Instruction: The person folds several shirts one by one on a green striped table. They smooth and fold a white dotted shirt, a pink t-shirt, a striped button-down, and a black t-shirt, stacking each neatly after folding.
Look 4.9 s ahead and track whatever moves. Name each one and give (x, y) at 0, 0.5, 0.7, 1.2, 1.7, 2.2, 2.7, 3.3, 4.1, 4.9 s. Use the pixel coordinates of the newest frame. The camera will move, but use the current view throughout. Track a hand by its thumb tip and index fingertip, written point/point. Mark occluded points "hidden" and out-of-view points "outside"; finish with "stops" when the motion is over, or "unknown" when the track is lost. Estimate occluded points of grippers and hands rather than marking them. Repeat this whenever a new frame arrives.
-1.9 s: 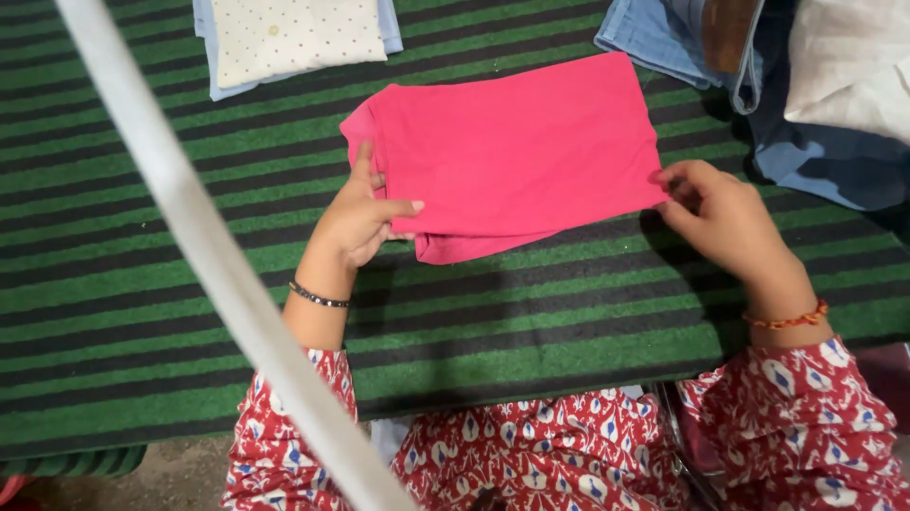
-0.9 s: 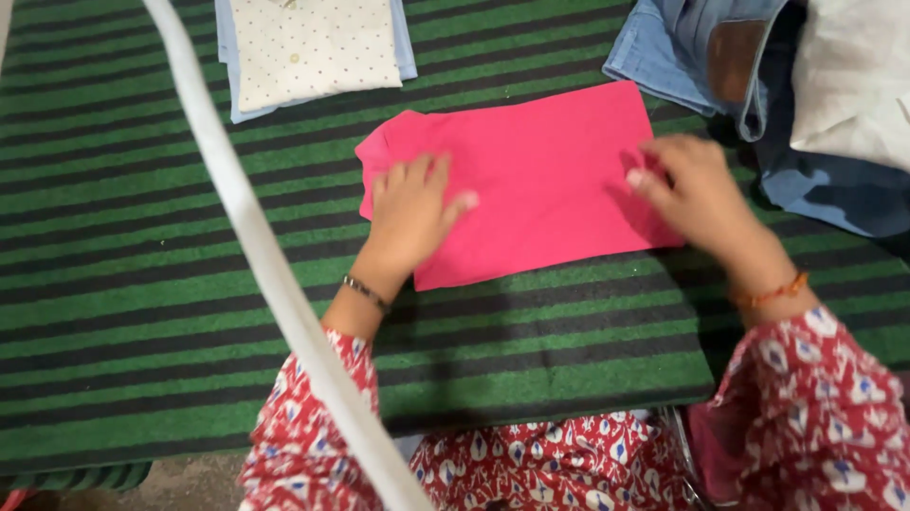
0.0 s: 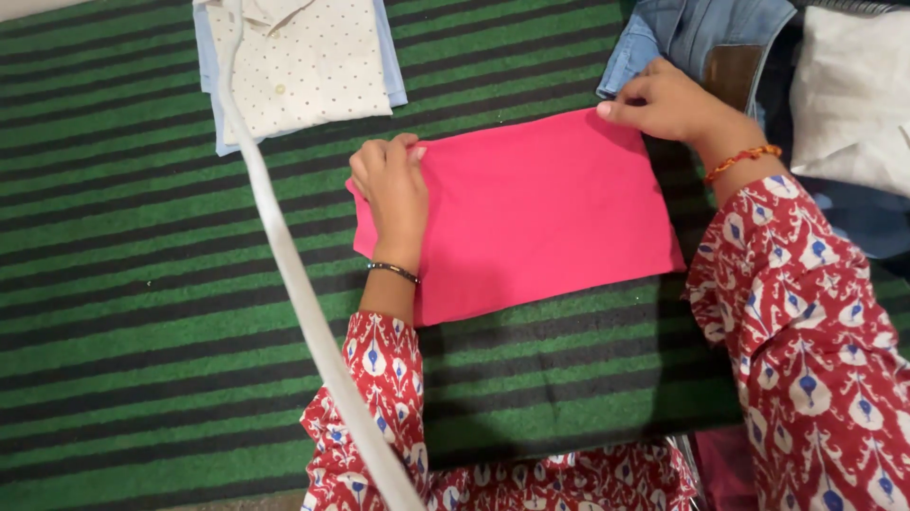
pink collared t-shirt: (520, 216) (521, 217) (522, 219) (532, 230) (533, 233) (527, 240) (540, 243) (535, 235) (523, 269) (526, 278)
left hand: (421, 151)/(414, 142) (402, 155)/(401, 146) (406, 154)/(393, 131) (488, 279)/(462, 224) (491, 302)/(479, 287) (502, 314)/(483, 293) (510, 266)/(524, 258) (413, 121)/(439, 89) (425, 168)/(415, 140) (471, 259)/(438, 181)
right hand: (607, 111)/(619, 106) (610, 105)/(641, 85) (622, 131)/(644, 100) (662, 286)/(679, 241) (676, 275)/(682, 266) (678, 255)/(683, 245) (630, 169)/(618, 161) (752, 287)/(683, 280) (600, 289)/(626, 269) (569, 252)/(568, 206)

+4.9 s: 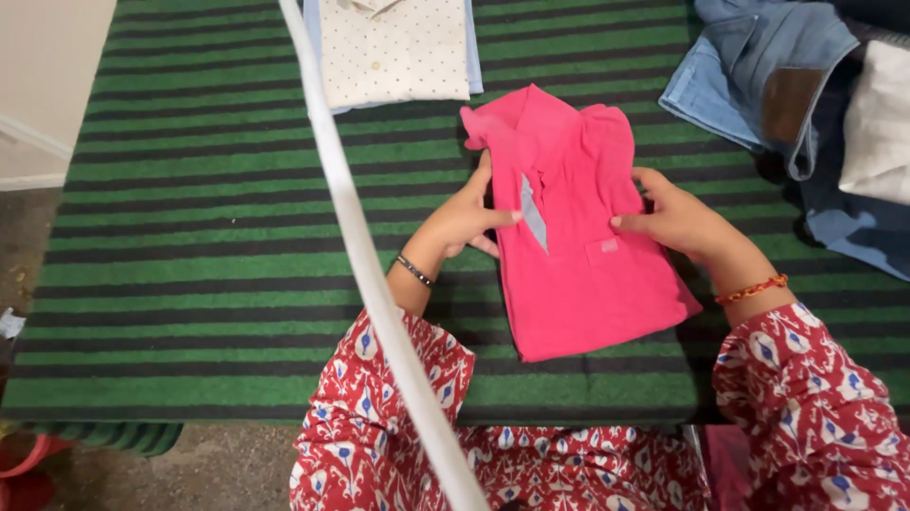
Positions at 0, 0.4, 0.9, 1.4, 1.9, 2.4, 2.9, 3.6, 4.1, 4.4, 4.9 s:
pink collared t-shirt: (576, 227) (577, 224) (470, 146) (326, 23) outside outside outside outside stops
cream white shirt: (879, 125) (879, 125) (879, 125) (879, 125) (879, 125) (879, 125) (879, 125) (879, 125) (879, 125) outside outside
left hand: (518, 217)/(494, 142) (521, 219)/(516, 166) (405, 141)/(422, 65) (293, 46)/outside (335, 38)/(346, 51) (356, 47)/(319, 33) (401, 14)/outside (544, 153)/(543, 120) (572, 187)/(564, 155) stops
right hand: (612, 223)/(615, 182) (622, 211)/(604, 166) (568, 152)/(538, 61) (439, 54)/outside (447, 48)/(468, 15) (448, 61)/(461, 17) (450, 67)/(449, 25) (563, 178)/(561, 152) (724, 140)/(732, 124) outside outside

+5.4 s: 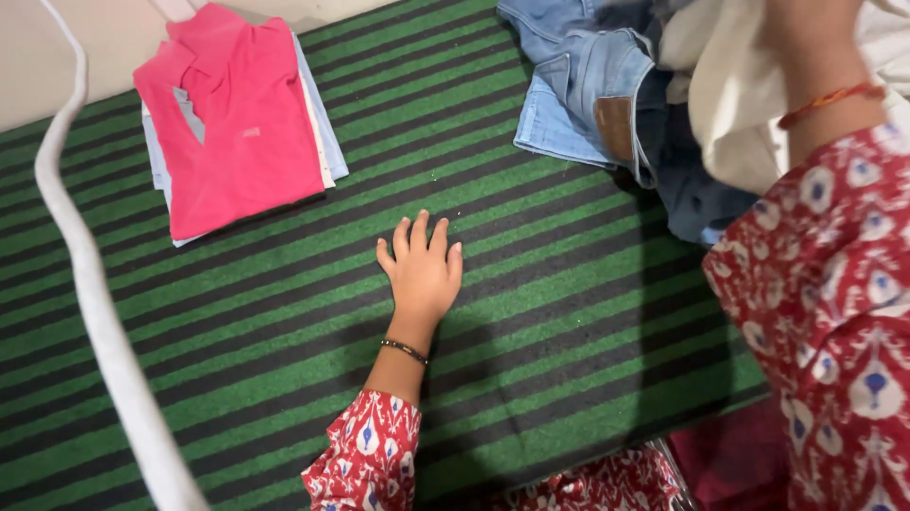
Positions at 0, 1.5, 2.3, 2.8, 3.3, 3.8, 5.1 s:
grey checked button-down shirt: hidden (328, 178) (362, 219) (405, 174) (492, 213) (433, 232) (436, 129)
cream white shirt: (761, 92) (788, 127) (640, 210) stops
left hand: (456, 249)/(442, 223) (229, 76)/(256, 43) (244, 96)/(248, 109) (235, 129)/(247, 132) (491, 165)/(460, 80) (329, 183)/(283, 142) (98, 84)/(98, 82)
right hand: (741, 37)/(751, 30) (597, 203)/(574, 146) (490, 280)/(480, 206) unknown

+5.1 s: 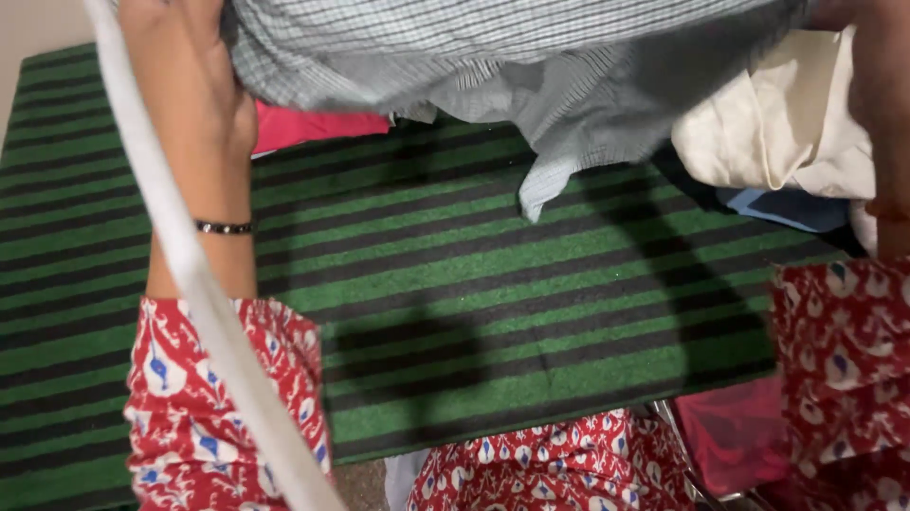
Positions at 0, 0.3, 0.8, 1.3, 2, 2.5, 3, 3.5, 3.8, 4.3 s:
grey checked button-down shirt: (519, 57) (449, 176) (488, 41) (432, 128) (471, 207) (476, 223) (464, 221) (474, 214) (471, 211) (465, 211)
left hand: outside (236, 143)/(243, 163) (197, 75)/(190, 84) (137, 123)/(135, 90) (264, 315)/(257, 273) (242, 255)/(273, 250) (249, 274)/(248, 274) (274, 339)/(289, 327) (292, 373)/(300, 347) (221, 357)/(223, 309)
right hand: (797, 29)/(826, 1) (706, 222)/(720, 176) (731, 72)/(734, 50) (728, 165)/(714, 138) (722, 265)/(692, 248) (636, 213)/(637, 188) (606, 212)/(618, 174) (704, 267)/(753, 279) (731, 264)/(751, 248) (759, 232)/(754, 231)

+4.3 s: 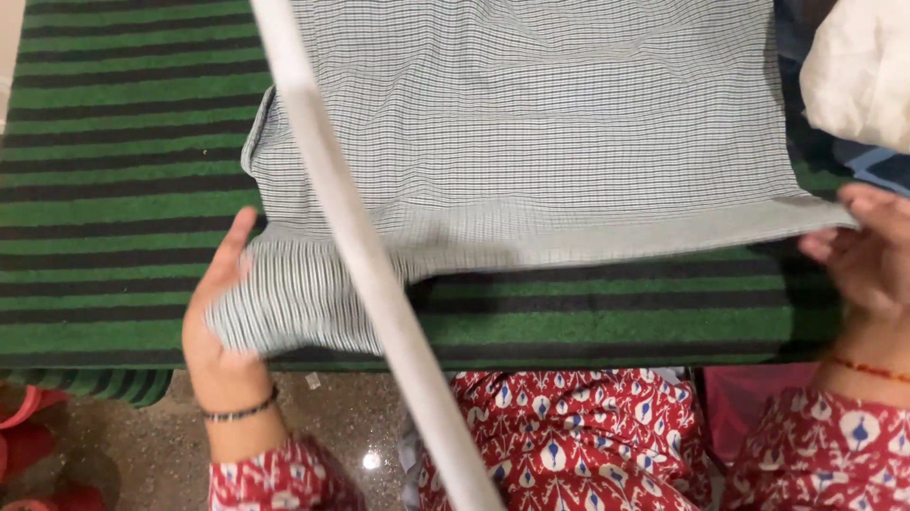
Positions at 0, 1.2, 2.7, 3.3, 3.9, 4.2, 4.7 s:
grey checked button-down shirt: (526, 142) (529, 101) (538, 118) (524, 131) (517, 122) (519, 128) (526, 157)
left hand: (248, 275)/(250, 223) (276, 158)/(266, 158) (433, 203)/(408, 143) outside outside (254, 47)/(247, 29) (268, 142)/(264, 139)
right hand: (861, 207)/(854, 205) (768, 162)/(806, 163) (636, 195)/(656, 133) outside outside (796, 4)/(800, 1) (786, 101)/(781, 101)

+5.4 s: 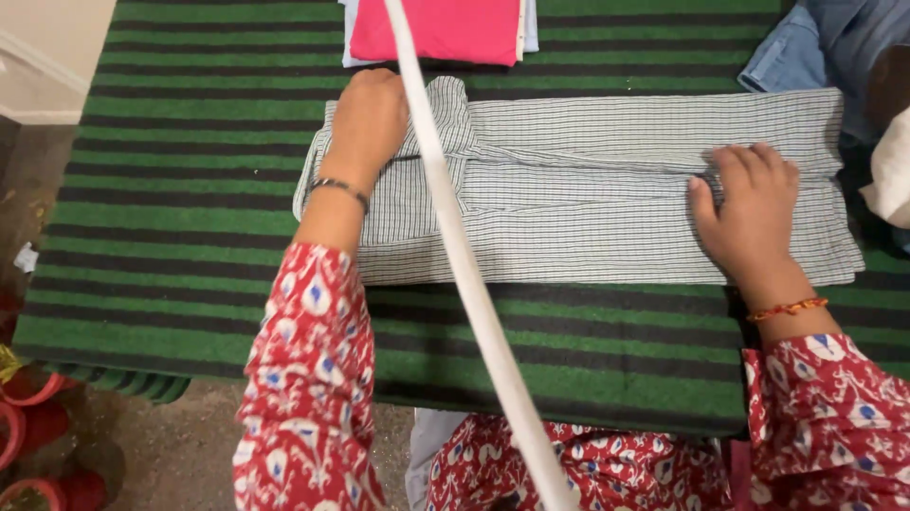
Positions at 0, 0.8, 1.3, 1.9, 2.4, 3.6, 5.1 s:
grey checked button-down shirt: (576, 192) (580, 186) (562, 183) (569, 183) (557, 187) (535, 193) (429, 192)
left hand: (403, 92)/(400, 94) (364, 181)/(373, 169) (404, 187)/(393, 171) (440, 204)/(431, 204) (565, 193)/(550, 172) (621, 194)/(605, 145) (332, 183)/(336, 151)
right hand: (701, 185)/(714, 167) (702, 183)/(709, 172) (693, 176)/(703, 166) (709, 171)/(716, 152) (786, 159)/(828, 156) (769, 90)/(784, 81) (539, 223)/(558, 169)

